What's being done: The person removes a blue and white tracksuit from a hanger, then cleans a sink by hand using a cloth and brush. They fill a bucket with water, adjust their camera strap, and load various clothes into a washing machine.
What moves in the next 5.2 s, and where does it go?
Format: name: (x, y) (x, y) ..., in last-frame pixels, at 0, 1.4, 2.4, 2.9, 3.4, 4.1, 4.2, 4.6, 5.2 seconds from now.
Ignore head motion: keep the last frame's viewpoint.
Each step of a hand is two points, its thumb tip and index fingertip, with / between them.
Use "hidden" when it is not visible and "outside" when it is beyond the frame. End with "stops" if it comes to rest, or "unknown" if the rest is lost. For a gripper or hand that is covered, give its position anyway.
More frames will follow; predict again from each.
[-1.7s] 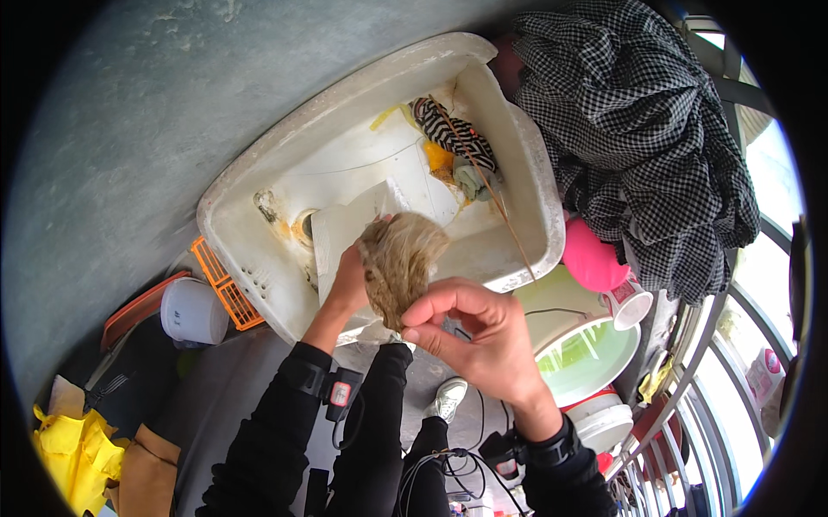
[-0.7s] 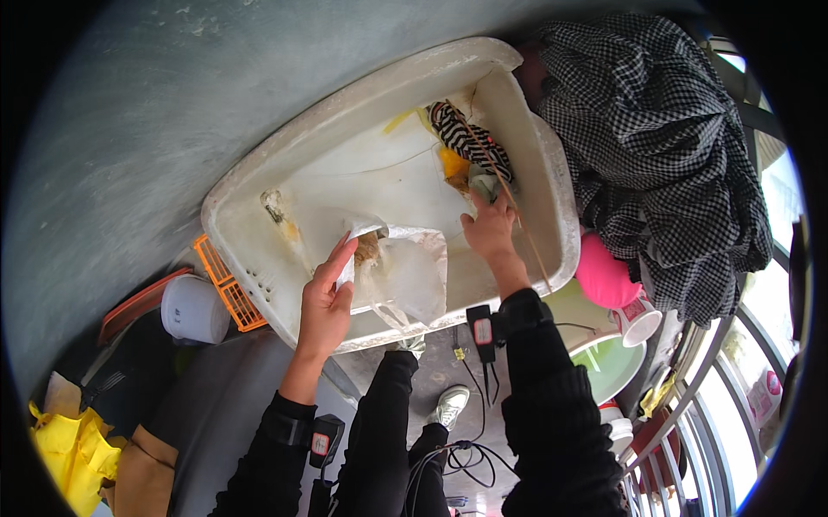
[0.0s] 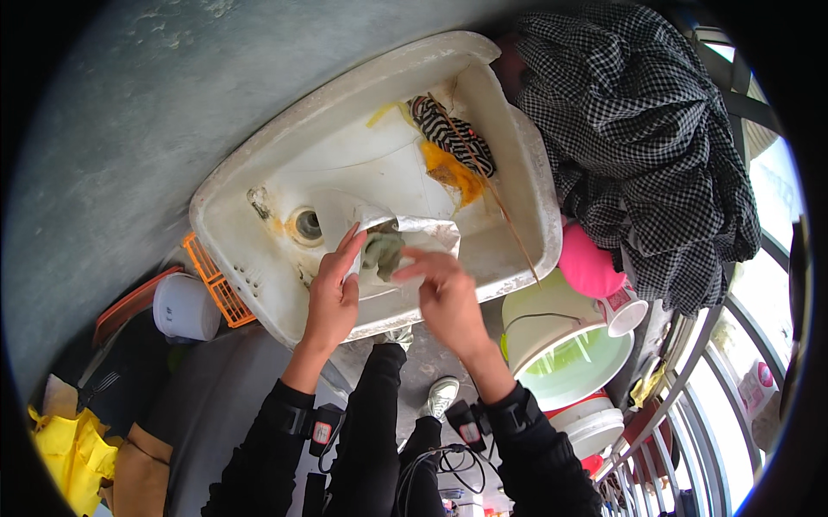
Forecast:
white woven bag: (395, 246) (377, 259) (369, 262) (392, 246) (374, 260) (347, 264) (352, 262) (370, 253) (375, 257)
grey-green rag: (383, 252) (342, 243) (359, 257) (358, 252) hidden hidden hidden hidden hidden
black and white striped cloth: (453, 134) (442, 135) outside outside (376, 256) (352, 264) (351, 261) (353, 252) (364, 254)
yellow plastic scrap: (452, 171) (452, 171) (452, 171) (452, 171) (452, 171) (446, 173) (448, 186) (451, 488) (303, 353)
left hand: (352, 278)/(363, 227) (314, 295)/(324, 249) (326, 297)/(331, 244) (339, 287)/(336, 238) (317, 293)/(314, 246) (293, 294)/(285, 252) (297, 294)/(290, 250) (313, 289)/(305, 240) (313, 294)/(304, 238)
right hand: (429, 282)/(405, 261) (457, 187)/(456, 174) outside outside (393, 434)/(374, 378) (454, 213)/(463, 197) (463, 229)/(462, 208) (499, 497)/(486, 420) (343, 405)/(341, 357)

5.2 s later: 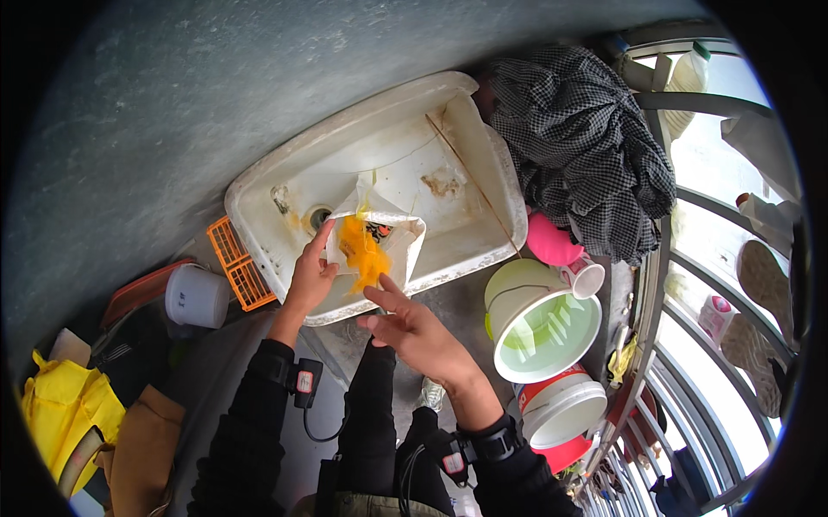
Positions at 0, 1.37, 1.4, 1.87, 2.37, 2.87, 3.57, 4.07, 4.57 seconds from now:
white woven bag: (386, 235) (377, 249) (377, 249) (375, 249) (374, 249) (369, 249) (357, 245) (356, 247) (382, 248)
yellow plastic scrap: (362, 253) (361, 236) (362, 235) (366, 244) hidden hidden hidden hidden (374, 241)
small clear plastic container: hidden hidden hidden (451, 174) (451, 174) (448, 174) (629, 301) (625, 277) hidden
left hand: (334, 266)/(331, 218) (348, 276)/(343, 227) (350, 275)/(346, 226) (337, 279)/(326, 232) (341, 274)/(326, 229) (340, 270)/(325, 226) (330, 266)/(320, 221) (330, 266)/(316, 222) (354, 269)/(337, 218)
right hand: (373, 321)/(369, 290) (405, 249)/(412, 220) (402, 248)/(409, 222) (467, 211)/(470, 206) (481, 201)/(482, 200) (439, 191)/(445, 181) (631, 294)/(640, 303) (609, 285)/(619, 294) (531, 269)/(529, 259)

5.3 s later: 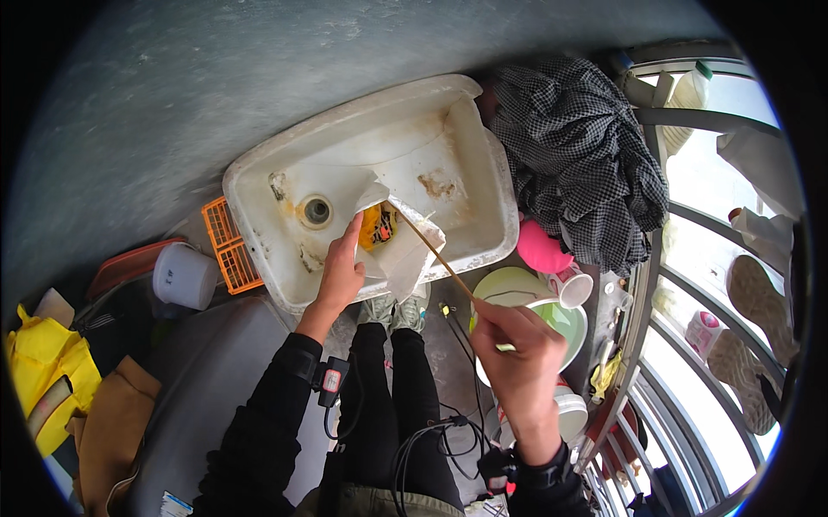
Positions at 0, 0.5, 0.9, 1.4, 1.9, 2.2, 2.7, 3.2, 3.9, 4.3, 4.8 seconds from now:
white woven bag: (395, 239) (394, 235) (454, 221) (478, 185) stops
black and white striped cloth: (384, 229) (383, 229) (429, 210) hidden hidden hidden hidden hidden hidden hidden hidden
yellow plastic scrap: (370, 226) (367, 227) (416, 202) hidden hidden hidden hidden hidden hidden hidden hidden
thin wooden stick: (431, 248) (460, 206) (476, 183) (522, 178) (522, 178) hidden hidden hidden hidden hidden hidden
light blue plastic basin: hidden hidden hidden hidden (370, 477) (370, 477) (370, 477) (370, 477) (370, 477) (357, 475) outside
left hand: (358, 263)/(356, 210) (356, 263)/(350, 210) (418, 258)/(400, 196) (403, 328)/(395, 282) (319, 449)/(309, 436) (367, 486)/(360, 478) outside outside (403, 482)/(412, 478) (384, 481)/(391, 475) outside
right hand: (482, 325)/(481, 306) (420, 249)/(452, 222) (488, 238)/(493, 232) (529, 254)/(560, 226) (546, 367)/(560, 317) (505, 441)/(514, 423) (348, 459)/(325, 442) outside/(312, 514) outside outside outside

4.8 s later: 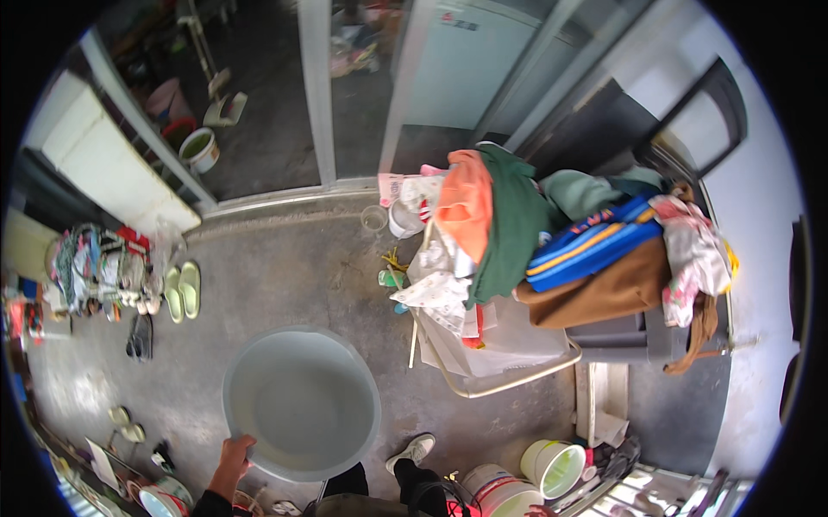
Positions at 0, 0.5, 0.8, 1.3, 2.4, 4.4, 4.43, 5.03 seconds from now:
light blue plastic basin: (301, 405) (550, 389) (662, 445) (661, 428) (626, 394) (628, 377) stops
left hand: (253, 439)/(254, 440) (404, 500)/(401, 453) (652, 444)/(636, 421) (653, 414)/(644, 412) (609, 397)/(596, 397) (532, 402)/(528, 403) (532, 401)/(528, 400) (659, 393)/(659, 378)
right hand: (529, 514)/(530, 505) outside outside (713, 472)/(716, 466) (725, 357)/(729, 351) (721, 373)/(728, 364) (720, 377)/(727, 368) (702, 412)/(710, 403)

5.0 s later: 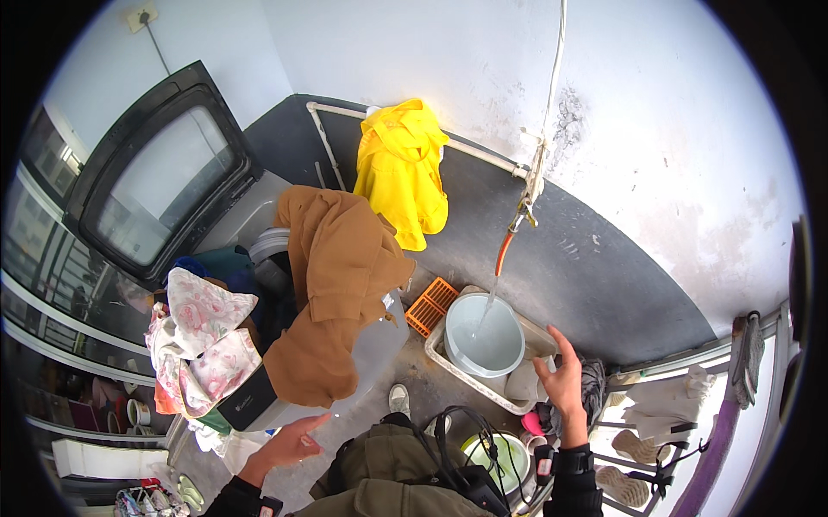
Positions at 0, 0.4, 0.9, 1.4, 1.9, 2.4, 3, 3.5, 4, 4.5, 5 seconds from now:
brown hoodie: (334, 287) (344, 278) (330, 280) (341, 207) (448, 232) (581, 256) (441, 326) (373, 294) (356, 325) (345, 325) (345, 325)
left hand: (320, 440)/(322, 419) (310, 259)/(298, 249) (274, 212)/(280, 210) (182, 163)/(235, 50) (293, 285)/(321, 185) (418, 342)/(427, 319) (357, 263)/(385, 229) (321, 303)/(326, 240) (323, 339)/(313, 300) (161, 309)/(155, 289) unknown
right hand: (539, 360)/(550, 330) (447, 342)/(454, 311) (485, 354)/(496, 326) (410, 243)/(411, 191) (585, 165)/(572, 121) (733, 188)/(707, 141) (550, 381)/(579, 320) (403, 377)/(413, 342) (381, 302)/(370, 298) (632, 382)/(630, 367) (738, 323)/(738, 293)

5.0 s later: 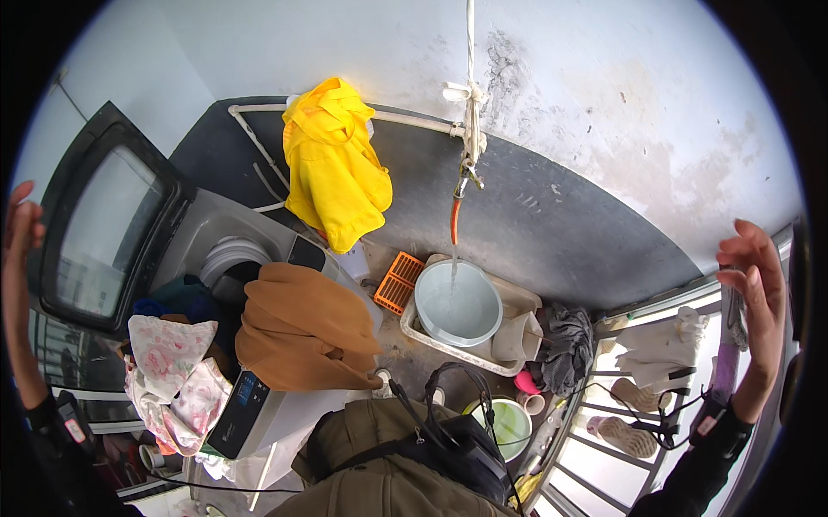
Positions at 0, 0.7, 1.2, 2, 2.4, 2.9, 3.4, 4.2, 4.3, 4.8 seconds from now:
right hand: (735, 281)/(730, 243) (473, 491)/(471, 479) (458, 468)/(474, 451) (511, 512)/(505, 512) outside (481, 468)/(479, 461) outside (496, 491)/(515, 484) (479, 470)/(495, 462) (450, 462)/(448, 451)

